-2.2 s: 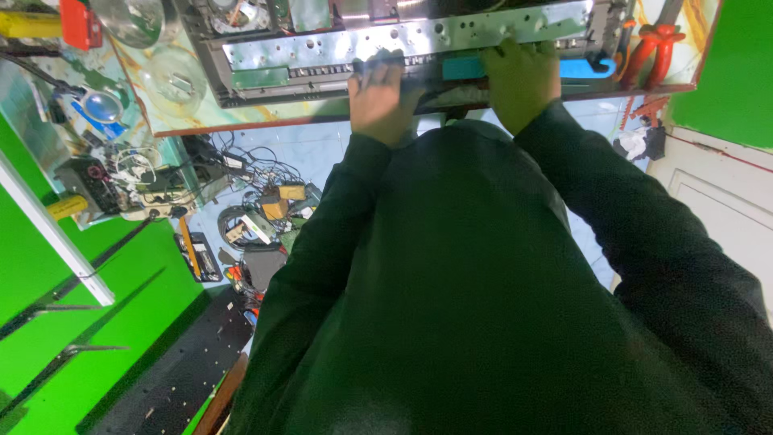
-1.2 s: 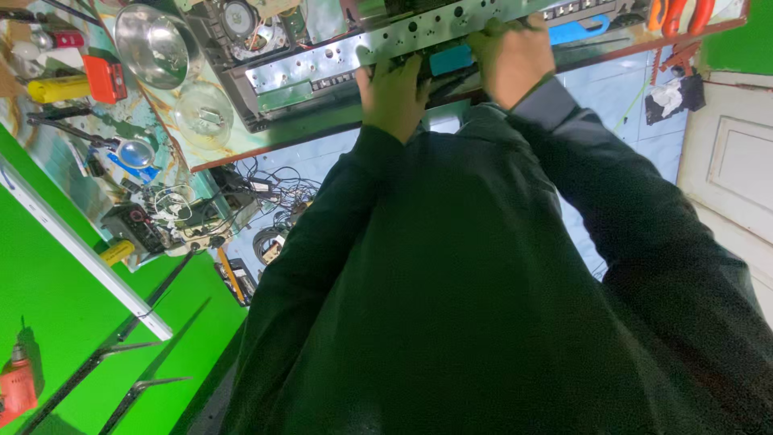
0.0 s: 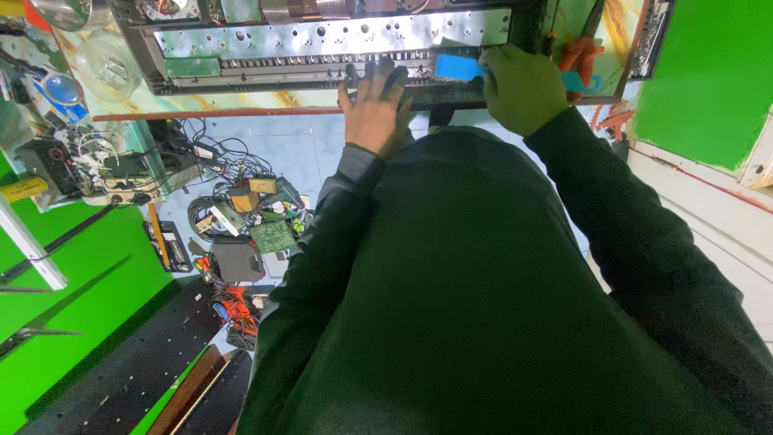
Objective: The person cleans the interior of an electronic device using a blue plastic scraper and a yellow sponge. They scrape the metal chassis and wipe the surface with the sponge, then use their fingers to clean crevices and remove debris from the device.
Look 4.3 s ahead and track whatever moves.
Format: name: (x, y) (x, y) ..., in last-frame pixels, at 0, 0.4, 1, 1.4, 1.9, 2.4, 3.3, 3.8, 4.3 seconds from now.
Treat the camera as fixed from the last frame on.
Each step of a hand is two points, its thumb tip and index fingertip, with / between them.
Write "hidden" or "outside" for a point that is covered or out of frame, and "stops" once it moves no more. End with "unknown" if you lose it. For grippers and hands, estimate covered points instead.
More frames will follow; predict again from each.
blue plastic brush with hooked handle: (512, 74) (513, 72) (516, 66) (498, 66) (520, 71) (527, 68) (504, 67) (506, 68) (510, 71)
left hand: (408, 101)/(402, 76) (407, 97)/(402, 80) (405, 97)/(399, 82) (408, 96)/(401, 83) (408, 94)/(403, 78) (404, 92)/(401, 78) (405, 92)/(402, 79) (401, 88)/(398, 72) (399, 78)/(400, 76)

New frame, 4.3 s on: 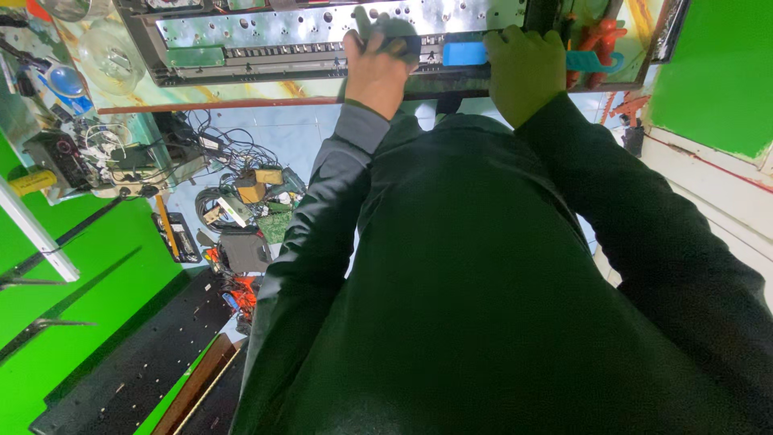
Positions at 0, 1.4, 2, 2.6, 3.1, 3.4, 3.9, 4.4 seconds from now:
blue plastic brush with hooked handle: (529, 57) (487, 53) (479, 55) (466, 61) stops
small translucent white piece: hidden (431, 43) (445, 58) (442, 54) (439, 61) (442, 61) (445, 59) (449, 58)
left hand: (409, 65)/(410, 63) (423, 54)/(427, 48) (437, 72)/(438, 65) (433, 68)/(436, 58) (429, 65)/(438, 59) (415, 56)/(436, 69) (432, 68)/(441, 53) (437, 68)/(446, 53)
right hand: (501, 61)/(494, 53) (463, 54)/(462, 38) (457, 48)/(457, 37) (471, 56)/(455, 49) (457, 62)/(452, 58) (453, 67)/(455, 59) (456, 73)/(458, 54) (463, 60)/(460, 56)

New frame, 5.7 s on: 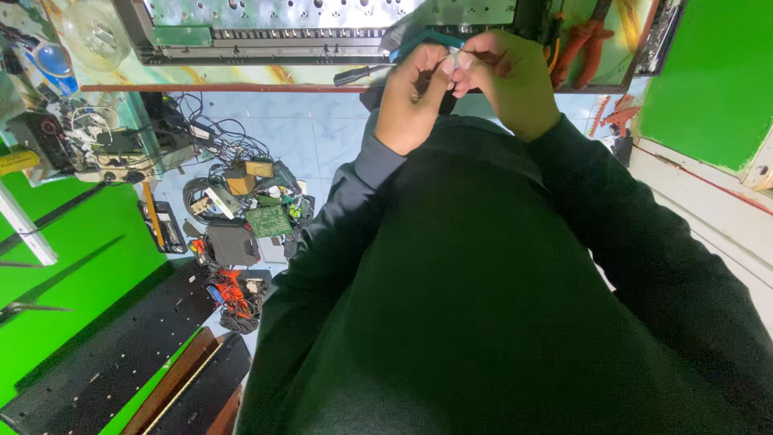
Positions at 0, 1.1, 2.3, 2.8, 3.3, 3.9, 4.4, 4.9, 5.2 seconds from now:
blue plastic brush with hooked handle: (459, 42) (459, 42) (459, 42) (459, 42) (459, 42) (459, 42) (459, 42) (419, 5) outside
small translucent white piece: (454, 59) (451, 58) (234, 65) (286, 64) hidden hidden hidden hidden hidden
left hand: (448, 67)/(452, 67) (436, 65)/(447, 61) (227, 70)/(227, 59) (281, 70)/(285, 64) (278, 65)/(281, 50) (283, 76)/(286, 40) (255, 61)/(261, 52) (329, 45)/(328, 20) (394, 8)/outside
right hand: (466, 58)/(458, 58) (468, 66)/(461, 64) (237, 67)/(240, 66) (288, 72)/(289, 74) (304, 53)/(304, 46) (293, 66)/(295, 52) (279, 57)/(283, 65) (378, 20)/outside (453, 7)/outside

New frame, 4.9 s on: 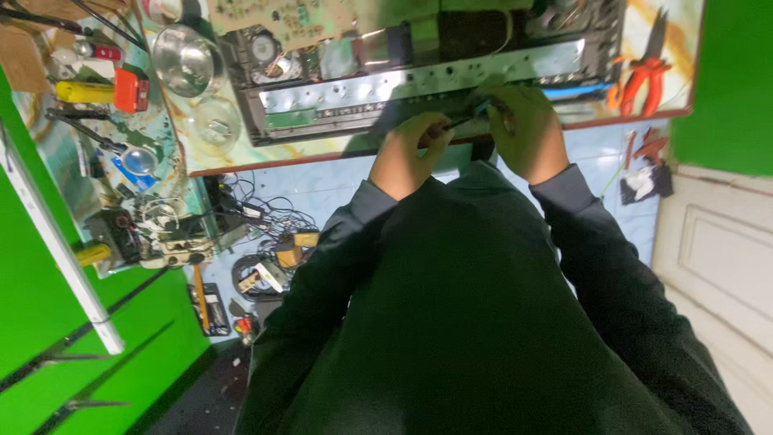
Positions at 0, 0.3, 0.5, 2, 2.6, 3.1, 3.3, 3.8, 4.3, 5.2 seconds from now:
blue plastic brush with hooked handle: (534, 95) (545, 72) (556, 60) (589, 86) (567, 102) (589, 95) (583, 88) (565, 96) (596, 89) (591, 106)
left hand: (448, 138)/(445, 118) (488, 96)/(471, 72) (479, 87)/(465, 68) (474, 130)/(448, 94) (487, 123)/(475, 75) (486, 131)/(469, 89) (485, 125)/(460, 125) (493, 124)/(463, 123) (532, 114)/(522, 66) (522, 111)/(517, 70)
right hand: (493, 112)/(489, 93) (535, 85)/(528, 59) (539, 73)/(533, 54) (562, 101)/(551, 84) (539, 103)/(532, 88) (548, 111)/(542, 111) (558, 98)/(552, 88) (543, 103)/(528, 93) (566, 97)/(554, 81) (565, 112)/(577, 107)

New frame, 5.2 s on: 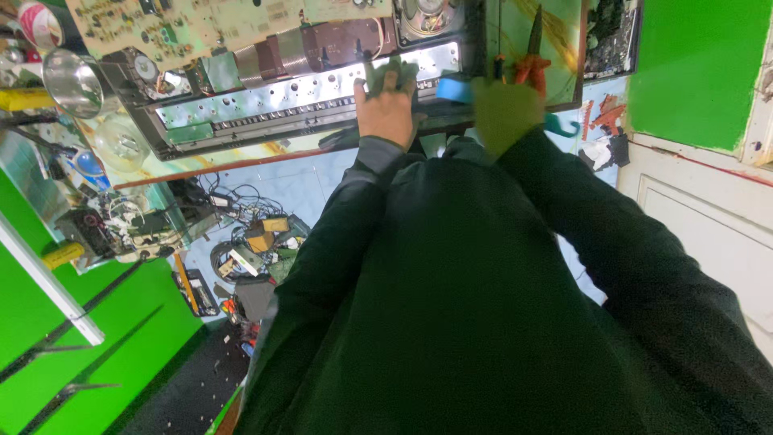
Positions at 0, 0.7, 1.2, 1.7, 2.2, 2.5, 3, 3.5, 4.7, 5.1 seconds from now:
blue plastic brush with hooked handle: (502, 104) (496, 95) (483, 82) (470, 108) (456, 111) (457, 108) (457, 106) (464, 99) (517, 62) (480, 70)
left hand: (422, 115)/(411, 73) (453, 108)/(422, 59) (460, 90)/(455, 75) (451, 63)/(434, 26) (443, 52)/(435, 30) (429, 93)/(420, 66) (437, 108)/(422, 72) (437, 119)/(428, 70) (454, 120)/(411, 48) (416, 112)/(402, 88)
right hand: (478, 111)/(491, 105) (496, 86)/(501, 74) (496, 89)/(494, 53) (465, 74)/(467, 72) (458, 116)/(449, 84) (453, 110)/(452, 83) (462, 108)/(452, 85) (457, 110)/(454, 91) (482, 71)/(478, 65) (467, 75)/(476, 111)

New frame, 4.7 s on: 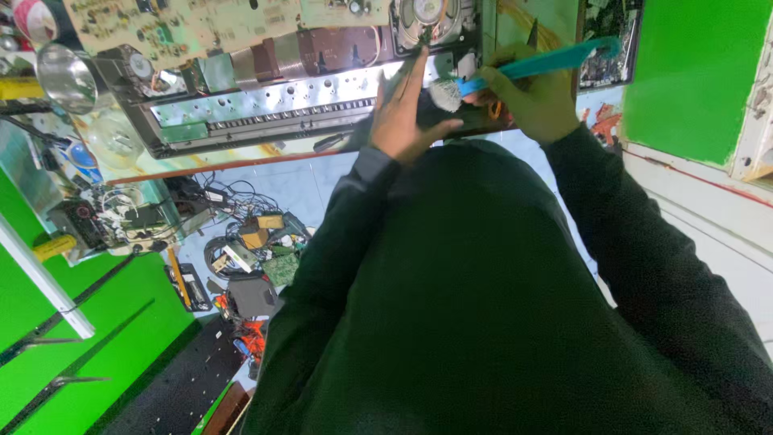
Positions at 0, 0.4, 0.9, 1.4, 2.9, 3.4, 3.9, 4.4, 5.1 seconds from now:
blue plastic brush with hooked handle: (522, 69) (484, 76) (469, 85) (476, 93) outside (549, 22) stops
yellow sponge: hidden hidden outside outside outside (496, 61) (426, 107) (404, 117) (427, 109)
left hand: (459, 124)/(419, 52) (422, 116)/(409, 92) (396, 94)/(412, 124) (480, 64)/(466, 64) outside (428, 97)/(416, 51) (389, 125)/(374, 72) (396, 132)/(378, 74) (393, 132)/(374, 74)
right hand: (489, 77)/(485, 72) (473, 81)/(482, 117) (494, 97)/(500, 82) (499, 117)/(493, 75) outside (491, 87)/(491, 45) (436, 146)/(437, 101) (433, 127)/(419, 109) (445, 126)/(442, 110)

